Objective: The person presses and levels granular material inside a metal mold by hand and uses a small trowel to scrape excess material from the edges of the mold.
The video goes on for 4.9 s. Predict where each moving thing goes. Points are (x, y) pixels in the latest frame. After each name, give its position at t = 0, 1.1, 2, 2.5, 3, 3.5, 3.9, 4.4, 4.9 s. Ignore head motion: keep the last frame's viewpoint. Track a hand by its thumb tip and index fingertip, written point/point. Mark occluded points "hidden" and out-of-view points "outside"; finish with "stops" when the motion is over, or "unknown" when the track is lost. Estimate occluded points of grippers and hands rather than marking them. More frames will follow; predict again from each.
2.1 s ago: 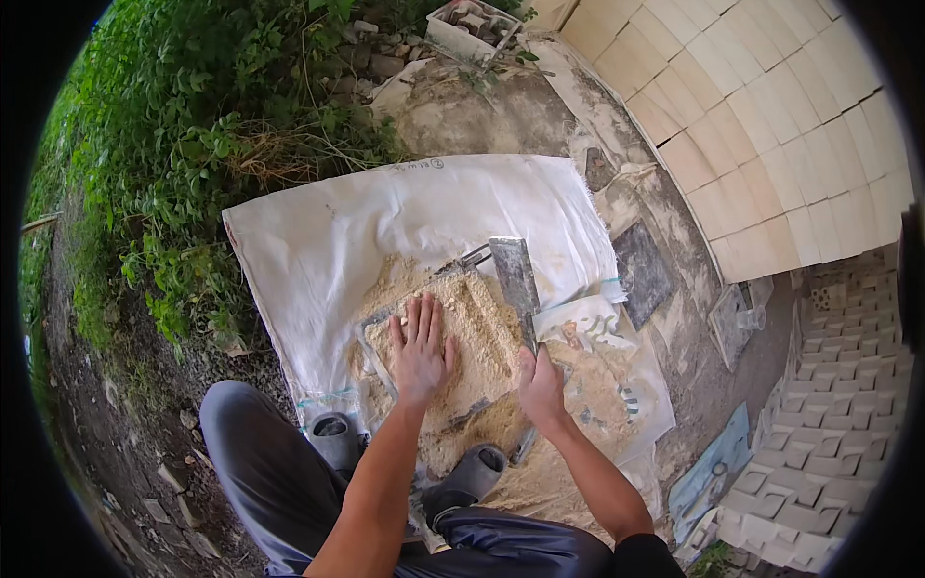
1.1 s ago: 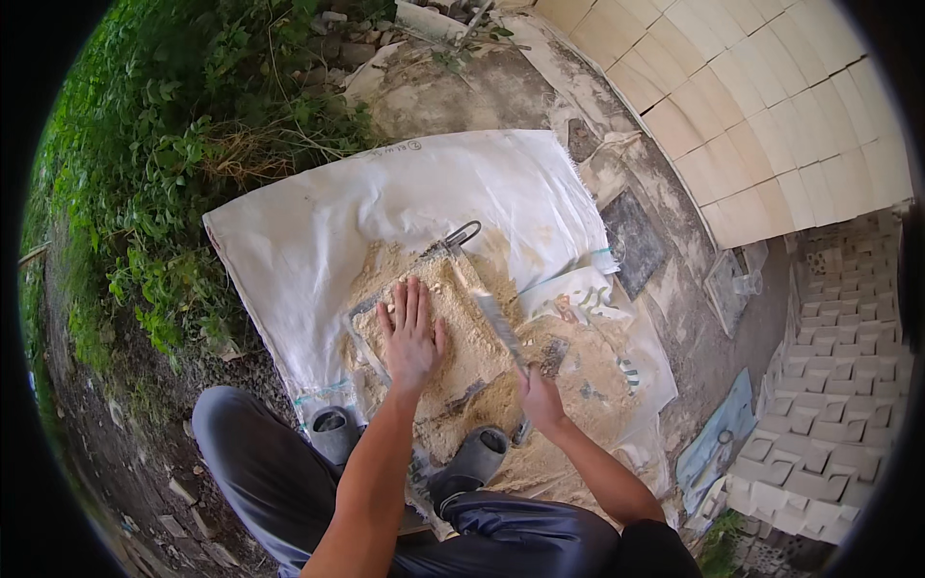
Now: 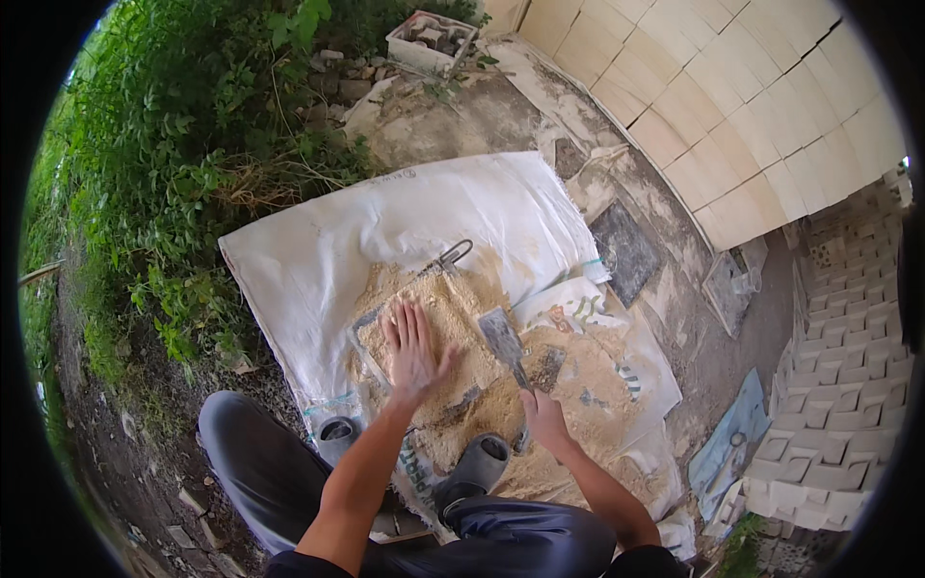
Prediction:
small flat metal trowel: (504, 344) (487, 287) (492, 349) (516, 348) (485, 339) (448, 358) (449, 366) (458, 357) (483, 354)
left hand: (450, 339)/(417, 306) (431, 310)/(409, 284) (428, 309)/(408, 283) (463, 389)/(468, 358) (449, 399)/(454, 368) (400, 353)/(389, 327) (399, 355)/(388, 329) unknown
right hand: (523, 392)/(528, 402) (498, 341)/(509, 350) (517, 391)/(526, 399) (529, 403)/(531, 416) (504, 394)/(508, 406) (473, 410)/(483, 415) (477, 415)/(488, 420) (479, 413)/(490, 420) (497, 408)/(506, 420)

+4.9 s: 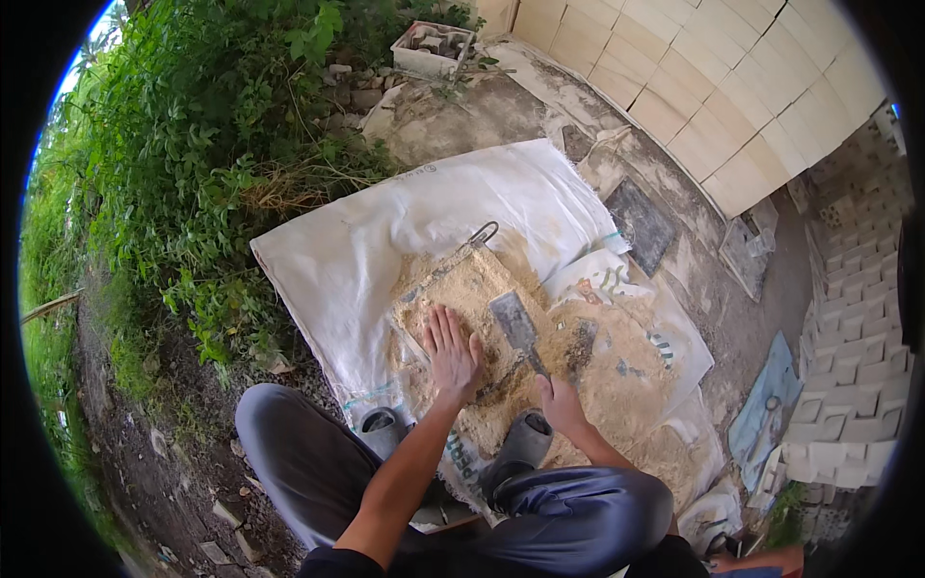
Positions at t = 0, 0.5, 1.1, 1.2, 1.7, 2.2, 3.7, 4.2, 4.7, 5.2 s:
small flat metal trowel: (517, 328) (486, 347) (504, 327) (511, 316) (506, 317) (515, 313) (514, 318) (516, 318) (522, 317) (542, 304)
left hand: (470, 334)/(446, 309) (443, 336)/(424, 311) (484, 330)/(460, 305) (475, 324)/(453, 299) (461, 330)/(445, 304) (466, 342)/(455, 315) (466, 352)/(457, 321) (473, 358)/(465, 328) (464, 355)/(450, 328) (481, 323)/(456, 296)
right hand: (536, 379)/(545, 392) (514, 386)/(525, 391) (525, 381)/(533, 390) (527, 378)/(535, 387) (523, 377)/(531, 386) (528, 374)/(535, 384) (526, 377)/(535, 390) (525, 377)/(533, 389) (529, 375)/(533, 385) (559, 360)/(560, 380)

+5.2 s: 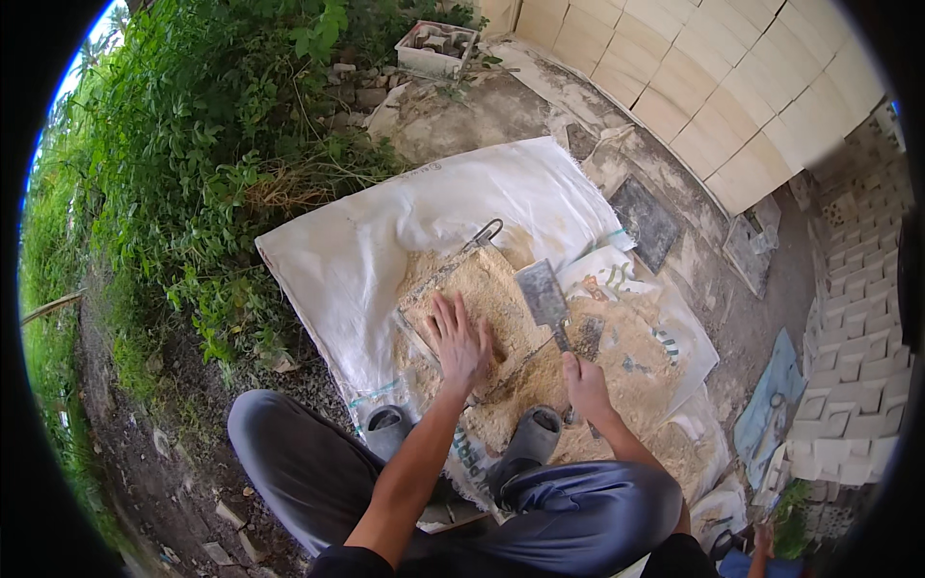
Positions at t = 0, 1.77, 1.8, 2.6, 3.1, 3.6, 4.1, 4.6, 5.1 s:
small flat metal trowel: (546, 301) (481, 325) (478, 325) (501, 275) (485, 282) (504, 285) (503, 277) (519, 268) (504, 289)
left hand: (485, 321)/(460, 294) (435, 314)/(431, 292) (435, 316)/(431, 292) (434, 313)/(429, 290) (425, 317)/(422, 292) (453, 311)/(441, 282) (439, 310)/(434, 285) (466, 336)/(455, 306) (458, 364)/(444, 337)
right hand: (564, 356)/(565, 377) (497, 367)/(509, 375) (498, 367)/(509, 374) (515, 343)/(523, 350) (503, 347)/(511, 358) (521, 346)/(527, 361) (509, 346)/(517, 358) (516, 340)/(522, 354) (508, 356)/(515, 370)

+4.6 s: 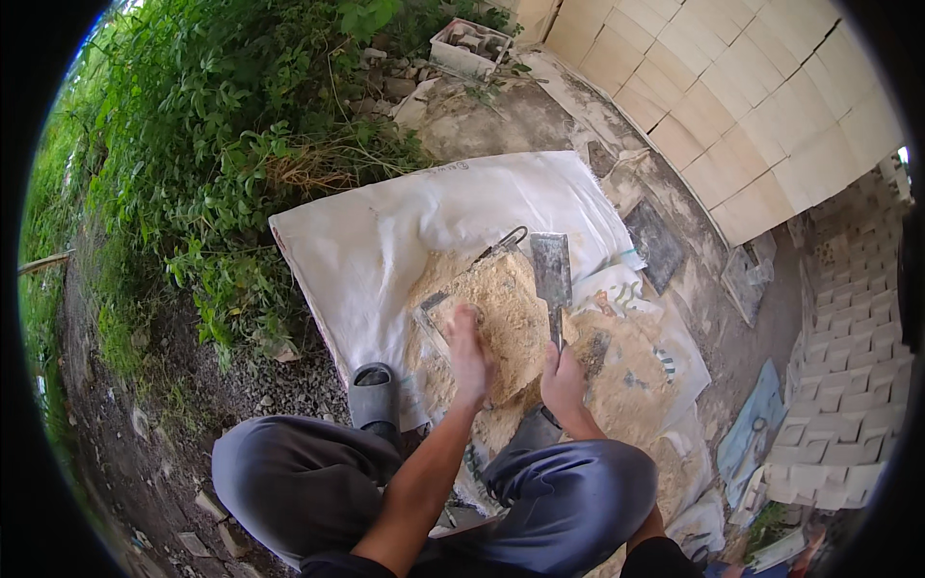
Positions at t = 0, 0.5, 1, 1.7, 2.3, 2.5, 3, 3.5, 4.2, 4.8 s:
small flat metal trowel: (552, 279) (533, 297) (534, 307) (509, 336) (514, 331) (533, 303) (537, 338) (523, 341) (626, 405) hidden
square-headed metal tamper bar: (593, 361) (593, 361) (593, 361) (593, 361) (593, 361) (593, 361) (593, 361) (593, 361) (687, 282) (632, 308)
left hand: (492, 340)/(485, 310) (480, 368)/(469, 339) (469, 354)/(452, 325) (469, 352)/(454, 323) (467, 352)/(455, 325) (464, 350)/(452, 324) (465, 347)/(455, 320) (466, 349)/(455, 323) (521, 366)/(509, 342) (512, 368)/(504, 347)
right hand: (547, 349)/(548, 363) (534, 364)/(537, 378) (538, 371)/(542, 382) (529, 381)/(538, 390) (538, 377)/(543, 387) (541, 370)/(547, 383) (543, 390)/(552, 403) (543, 388)/(549, 399) (699, 293)/(690, 331) (645, 291)/(648, 323)

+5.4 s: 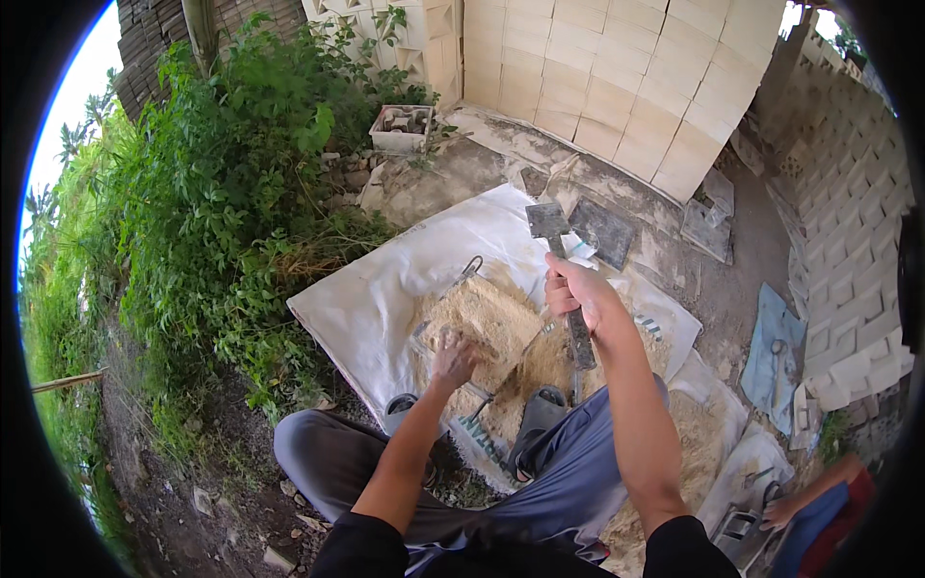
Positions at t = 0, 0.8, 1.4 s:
square-headed metal tamper bar: (564, 277) (542, 277) (538, 284)
left hand: (477, 359)/(474, 345) (479, 349)/(468, 338) (450, 337)/(440, 323)
right hand: (544, 254)/(555, 273) (524, 250)/(537, 268) (516, 254)/(526, 273)

